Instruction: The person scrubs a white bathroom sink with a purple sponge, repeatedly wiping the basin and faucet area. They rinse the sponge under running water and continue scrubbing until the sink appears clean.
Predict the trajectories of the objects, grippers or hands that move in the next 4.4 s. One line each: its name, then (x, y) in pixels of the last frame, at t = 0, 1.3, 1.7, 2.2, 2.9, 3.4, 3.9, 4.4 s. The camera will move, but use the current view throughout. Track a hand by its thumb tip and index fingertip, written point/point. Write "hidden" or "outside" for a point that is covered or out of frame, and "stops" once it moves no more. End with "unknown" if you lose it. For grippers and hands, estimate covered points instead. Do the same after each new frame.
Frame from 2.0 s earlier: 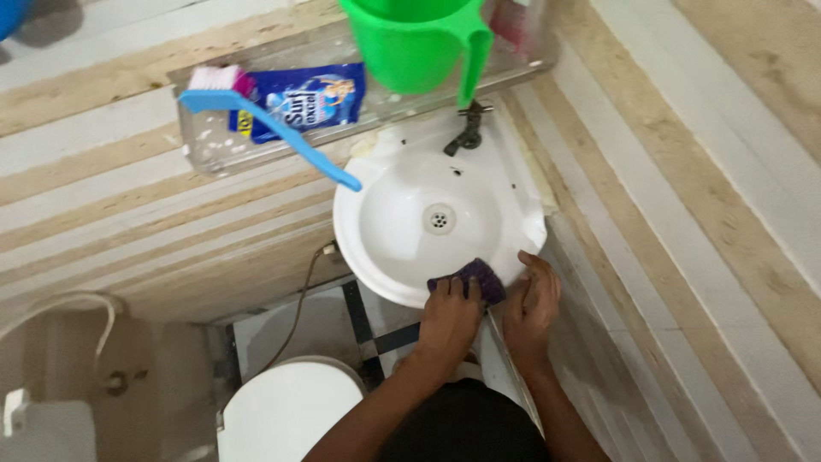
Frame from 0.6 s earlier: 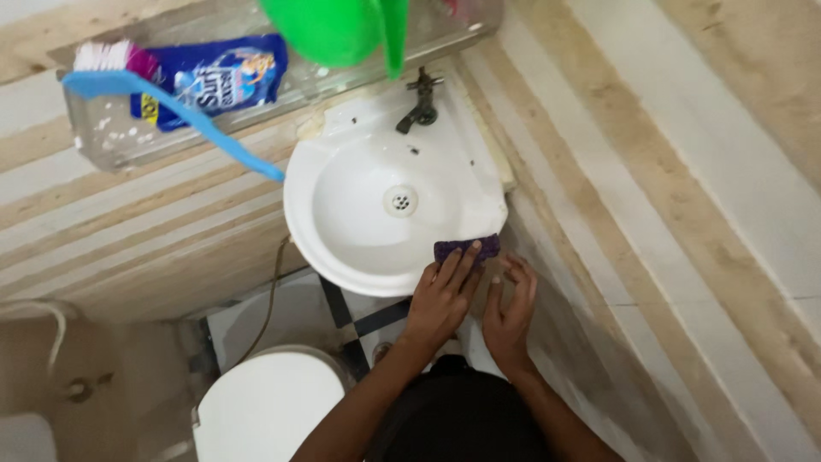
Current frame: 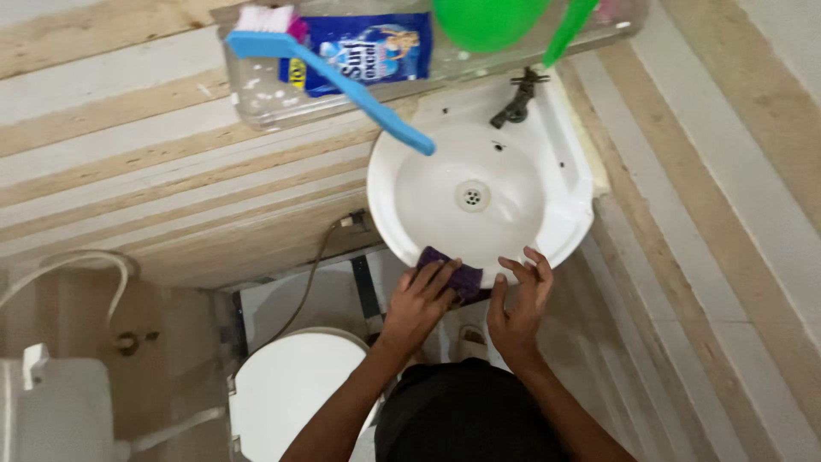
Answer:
purple scrub sponge: (449, 273) (378, 197) (383, 201) (399, 230) (417, 270) (390, 222) (413, 172) (433, 159)
left hand: (445, 300)/(447, 294) (366, 210)/(364, 208) (393, 223)/(405, 211) (403, 245)/(408, 224) (434, 291)/(425, 261) (413, 242)/(388, 213) (397, 186)/(400, 157) (415, 173)/(424, 142)
right hand: (499, 277)/(502, 260) (454, 245)/(449, 233) (454, 245)/(449, 233) (452, 245)/(448, 230) (487, 244)/(480, 227) (485, 242)/(481, 227) (486, 242)/(484, 232) (507, 231)/(503, 218)

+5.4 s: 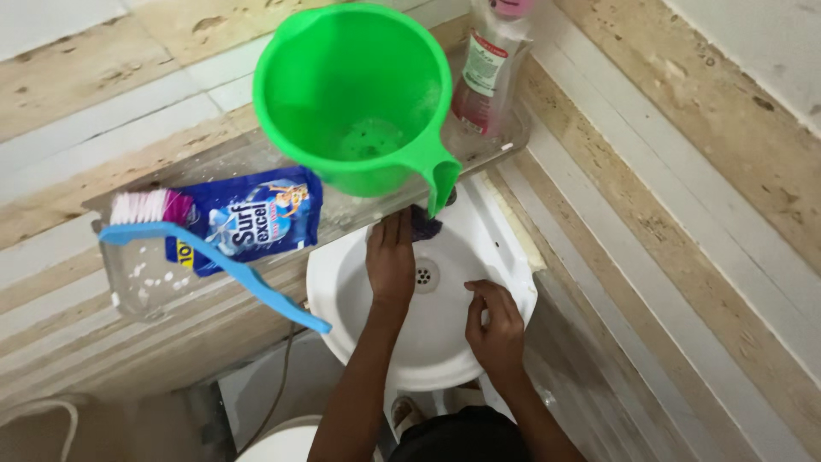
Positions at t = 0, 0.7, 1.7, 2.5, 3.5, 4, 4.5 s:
purple scrub sponge: (421, 223) (364, 243) (339, 285) (427, 348) (489, 278) (491, 299) (408, 347)
left hand: (402, 239)/(404, 207) (352, 267)/(348, 230) (351, 307)/(334, 279) (418, 358)/(409, 350) (502, 291)/(496, 268) (491, 331)/(500, 312) (406, 367)/(417, 355)
right hand: (478, 295)/(472, 285) (474, 294)/(472, 282) (474, 292)/(469, 282) (503, 325)/(500, 310) (521, 319)/(526, 289) (521, 324)/(536, 292) (495, 309)/(508, 279)

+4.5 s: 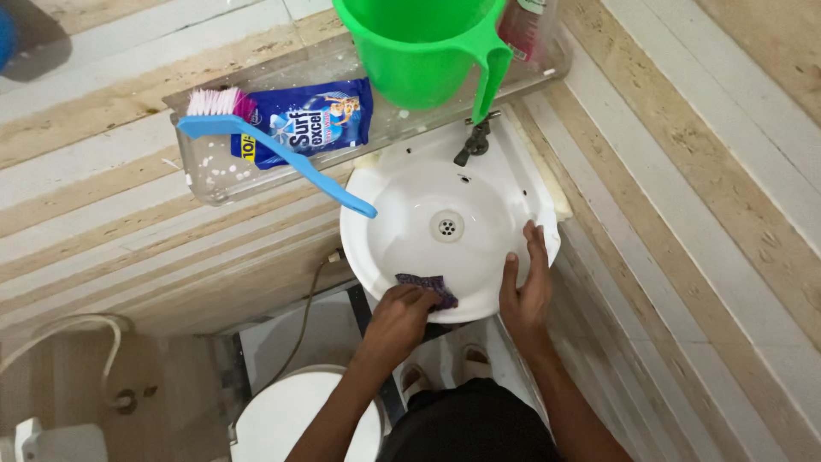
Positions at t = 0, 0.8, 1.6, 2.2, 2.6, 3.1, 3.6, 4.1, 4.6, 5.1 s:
purple scrub sponge: (427, 290) (476, 203) (395, 261) (422, 288) (493, 259) (491, 217) (429, 193) (400, 200) (459, 193) (495, 252)
left hand: (424, 309)/(435, 298) (490, 229)/(471, 192) (417, 290)/(413, 287) (440, 298)/(425, 291) (487, 261)/(491, 251) (491, 213)/(474, 208) (414, 190)/(403, 195) (383, 201)/(387, 202) (451, 186)/(452, 194) (495, 253)/(491, 241)
right hand: (513, 253)/(527, 226) (509, 241)/(511, 214) (470, 261)/(468, 244) (487, 256)/(486, 237) (488, 249)/(517, 223) (486, 248)/(512, 224) (485, 248)/(501, 223) (486, 248)/(503, 224) (489, 243)/(508, 219) (491, 249)/(512, 225)

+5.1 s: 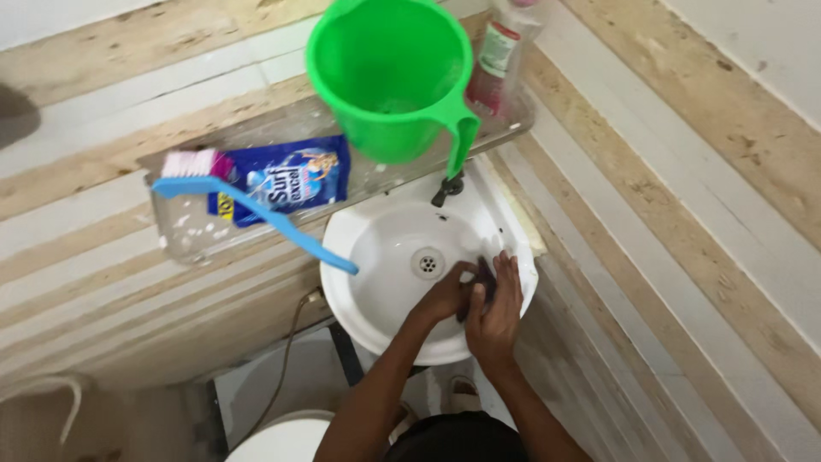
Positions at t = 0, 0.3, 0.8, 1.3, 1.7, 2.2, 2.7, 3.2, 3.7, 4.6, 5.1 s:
purple scrub sponge: (481, 282) (428, 324) (394, 251) (409, 290) (463, 291) (459, 242) (404, 228) (446, 234) (441, 327) (393, 294) (367, 276)
left hand: (481, 285)/(476, 271) (436, 329)/(432, 326) (399, 268)/(397, 262) (401, 296)/(398, 298) (461, 307)/(460, 302) (457, 256)/(455, 237) (408, 235)/(399, 229) (444, 241)/(434, 228) (451, 314)/(443, 318) (403, 318)/(398, 290) (385, 304)/(383, 300)
right hand: (478, 286)/(497, 261) (467, 292)/(472, 273) (469, 290)/(466, 280) (474, 284)/(471, 275) (483, 287)/(486, 268) (494, 287)/(500, 264) (491, 285)/(494, 262) (490, 285)/(493, 263) (485, 283)/(486, 266) (484, 287)/(477, 269) (479, 293)/(470, 280)

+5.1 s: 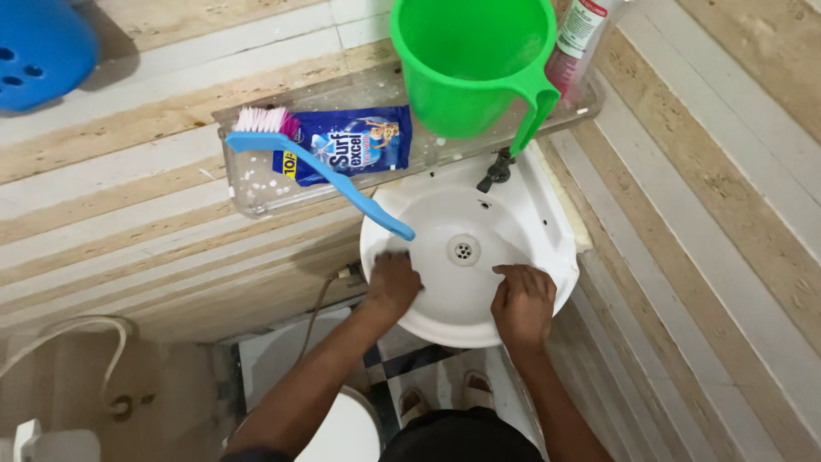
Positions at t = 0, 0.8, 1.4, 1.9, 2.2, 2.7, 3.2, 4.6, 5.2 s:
purple scrub sponge: (393, 258) (402, 258) (466, 321) (514, 266) (509, 230) (511, 234) (513, 274) (513, 284) (393, 303)
left hand: (408, 286)/(406, 282) (399, 266)/(396, 265) (461, 327)/(459, 312) (518, 271)/(500, 263) (516, 224)/(494, 231) (520, 232)/(491, 234) (505, 289)/(501, 266) (505, 314)/(507, 287) (416, 320)/(404, 294)
right hand: (507, 282)/(499, 268) (508, 274)/(498, 265) (525, 273)/(532, 255) (527, 275)/(539, 255) (528, 276)/(546, 252) (532, 272)/(557, 247) (526, 301)/(538, 271) (511, 300)/(510, 274) (424, 320)/(419, 297)

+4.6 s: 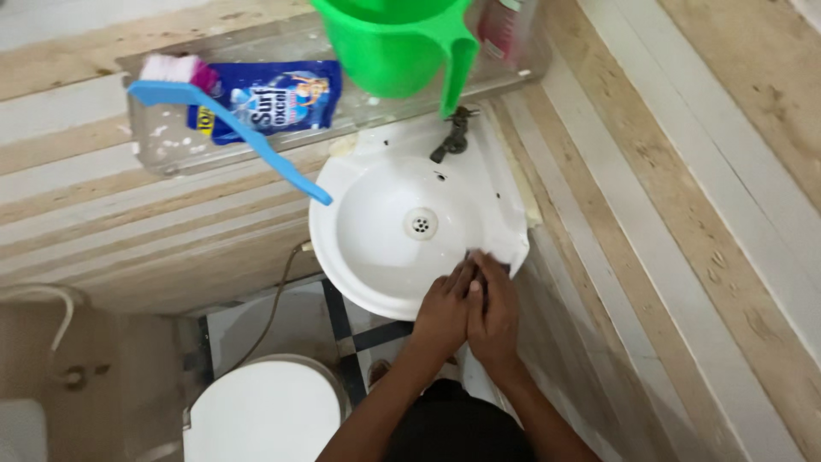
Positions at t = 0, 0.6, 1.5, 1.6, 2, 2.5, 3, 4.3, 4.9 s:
purple scrub sponge: (482, 267) (362, 284) (341, 225) (338, 217) (343, 201) (349, 270) (435, 320) (503, 244) (492, 238)
left hand: (475, 298)/(478, 270) (385, 301)/(374, 274) (360, 255)/(347, 225) (350, 240)/(343, 211) (343, 222)/(329, 206) (349, 270)/(352, 271) (412, 293)/(434, 301) (440, 255)/(461, 260) (491, 274)/(491, 239)
right hand: (477, 281)/(477, 256) (389, 300)/(386, 277) (399, 270)/(402, 251) (402, 270)/(403, 247) (402, 267)/(407, 243) (408, 266)/(404, 256) (479, 305)/(494, 285) (461, 280)/(481, 249) (501, 278)/(507, 261)

